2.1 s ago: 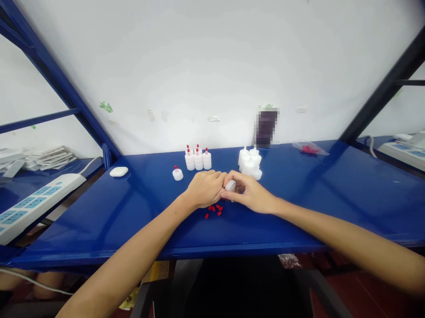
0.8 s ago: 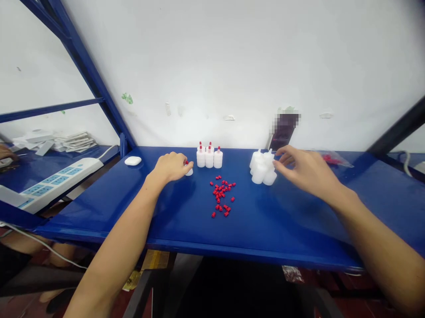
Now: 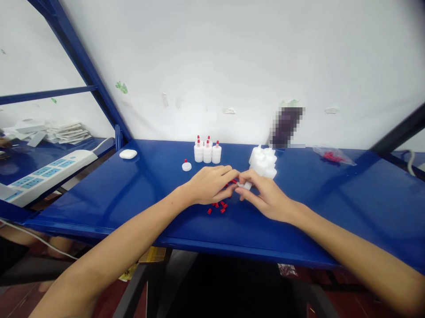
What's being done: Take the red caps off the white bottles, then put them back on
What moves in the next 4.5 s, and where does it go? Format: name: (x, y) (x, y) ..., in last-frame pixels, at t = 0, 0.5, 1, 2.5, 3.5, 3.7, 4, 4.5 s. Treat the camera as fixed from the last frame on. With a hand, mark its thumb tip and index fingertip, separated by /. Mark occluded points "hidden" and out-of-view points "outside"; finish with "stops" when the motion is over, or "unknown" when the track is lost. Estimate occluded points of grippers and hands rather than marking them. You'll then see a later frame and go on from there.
small white nozzle bottle piece: (246, 185) (265, 191) (277, 158) hidden hidden hidden hidden hidden
small white nozzle bottle piece: (187, 166) (187, 166) (187, 166) (246, 188) (277, 160) stops
left hand: (236, 186)/(234, 184) (221, 168)/(217, 172) (224, 184)/(206, 185) (231, 184)/(224, 183) (189, 149)/(192, 149) (187, 147)/(190, 148) (193, 150)/(197, 139) (193, 149)/(200, 144)
right hand: (238, 191)/(241, 188) (243, 184)/(261, 195) (275, 162)/(271, 156) (230, 195)/(245, 195) (274, 163)/(275, 156) (277, 161)/(274, 155) (274, 165)/(271, 154) (275, 167)/(273, 162)

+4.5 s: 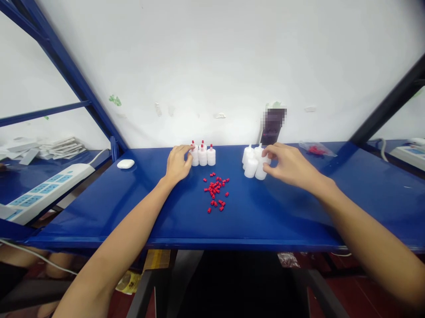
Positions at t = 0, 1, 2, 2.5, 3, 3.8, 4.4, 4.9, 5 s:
small white nozzle bottle piece: (194, 153) (198, 147) (242, 178) (247, 177) (250, 181) stops
small white nozzle bottle piece: (195, 157) (195, 157) (195, 157) (195, 157) (194, 157) (191, 154) (241, 182) (248, 179) (249, 179)
left hand: (189, 154)/(195, 149) (194, 149)/(195, 146) (234, 183)/(231, 183) (217, 174)/(207, 181) (199, 157)/(194, 163) (191, 146)/(190, 150) (237, 179)/(232, 190) (242, 175)/(242, 189) (243, 176)/(242, 191)
right hand: (265, 164)/(263, 160) (267, 165)/(261, 162) (235, 189)/(238, 178) (247, 178)/(249, 182) (253, 183)/(250, 184) (258, 162)/(270, 175) (237, 179)/(238, 177) (228, 190)/(245, 181) (227, 191)/(245, 182)

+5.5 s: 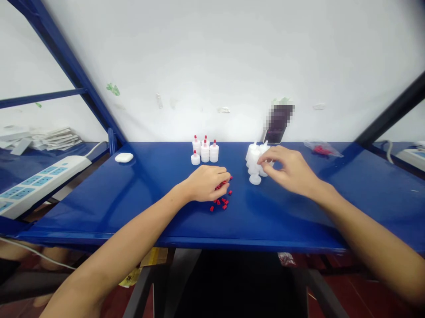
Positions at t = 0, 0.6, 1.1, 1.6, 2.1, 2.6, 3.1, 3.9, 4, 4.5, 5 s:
small white nozzle bottle piece: (195, 158) (195, 157) (233, 173) (239, 185) (255, 176) (255, 176) (255, 176) hidden hidden hidden hidden
small white nozzle bottle piece: (195, 163) (195, 163) (195, 163) (195, 163) (196, 163) (196, 163) (197, 164) (240, 180) (240, 181) (263, 183) (256, 171)
left hand: (228, 184)/(222, 187) (196, 152)/(191, 153) (229, 167)/(228, 171) (234, 183)/(232, 181) (207, 165)/(204, 169) (215, 175)/(215, 175) (197, 156)/(194, 159) (229, 178)/(230, 181) (231, 180)/(229, 181) (206, 163)/(205, 166) (212, 174)/(209, 179)
right hand: (262, 163)/(260, 168) (259, 169)/(255, 167) (238, 187)/(240, 167) (240, 183)/(234, 186) (264, 161)/(263, 169) (260, 171)/(252, 169) (260, 168)/(267, 175) (237, 183)/(236, 179) (237, 181)/(234, 181) (244, 178)/(256, 187) (263, 166)/(257, 168)

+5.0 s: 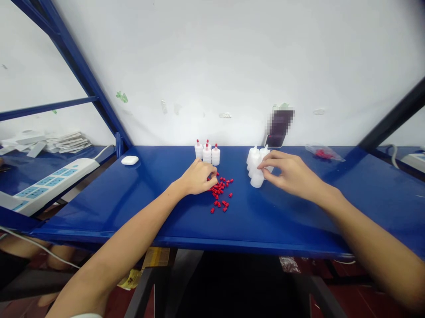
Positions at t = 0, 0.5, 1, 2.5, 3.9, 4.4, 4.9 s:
small white nozzle bottle piece: (216, 152) (216, 152) (227, 157) (271, 154) hidden hidden hidden
small white nozzle bottle piece: (216, 156) (216, 156) (216, 156) (216, 156) (249, 183) (244, 188) (269, 184)
left hand: (215, 177)/(211, 182) (215, 162)/(221, 150) (217, 161)/(230, 154) (216, 173)/(206, 179) (239, 182)/(247, 180) (237, 184)/(235, 180) (207, 167)/(206, 171)
right hand: (264, 170)/(258, 171) (263, 166)/(255, 163) (255, 175)/(248, 172) (277, 154)/(269, 153) (243, 190)/(249, 175) (245, 184)/(239, 183) (253, 188)/(265, 193)

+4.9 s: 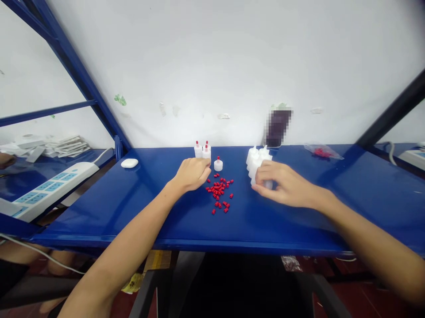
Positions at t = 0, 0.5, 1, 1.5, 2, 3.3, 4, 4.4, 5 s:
small white nozzle bottle piece: (218, 164) (218, 164) (219, 165) (230, 168) (248, 182) (267, 180) stops
small white nozzle bottle piece: (218, 169) (218, 169) (218, 169) (218, 169) (218, 169) (218, 169) (220, 167) (221, 167) (231, 171)
left hand: (206, 168)/(205, 172) (220, 178)/(221, 176) (219, 170)/(223, 159) (222, 166)/(231, 165) (241, 186)/(240, 182) (221, 177)/(212, 183) (226, 175)/(226, 163) (225, 168)/(226, 161) (224, 168)/(230, 168)
right hand: (253, 188)/(265, 193) (271, 184)/(278, 187) (270, 181)/(272, 180) (274, 160)/(281, 168) (244, 189)/(239, 180) (273, 166)/(264, 165) (269, 181)/(266, 175) (273, 167)/(276, 168) (270, 182)/(289, 189)

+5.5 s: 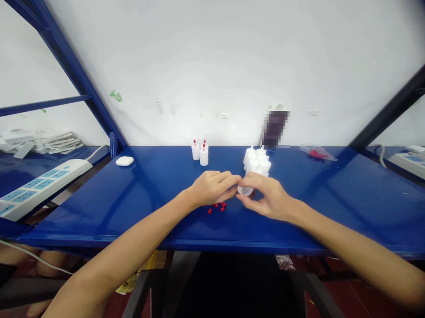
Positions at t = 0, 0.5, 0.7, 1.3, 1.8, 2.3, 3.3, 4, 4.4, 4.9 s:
small white nozzle bottle piece: (245, 189) (230, 173) (254, 179) (270, 150) (276, 165) (267, 174) stops
pile of small red caps: (218, 208) (218, 208) (218, 208) (218, 208) (222, 197) (226, 190) (217, 176) (220, 177) stops
left hand: (237, 187)/(239, 182) (226, 175)/(224, 175) (208, 164)/(207, 167) (227, 180)/(233, 181) (236, 205)/(238, 176) (243, 207)/(238, 181) (250, 204)/(244, 179) (234, 176)/(234, 168) (228, 158)/(231, 157) (210, 146)/(207, 138)
right hand: (241, 195)/(237, 188) (221, 176)/(228, 180) (234, 178)/(252, 180) (268, 154)/(262, 145) (270, 163)/(272, 163) (270, 173)/(267, 174) (274, 143)/(280, 151) (280, 143)/(279, 154) (269, 147)/(268, 154) (278, 141)/(279, 148)

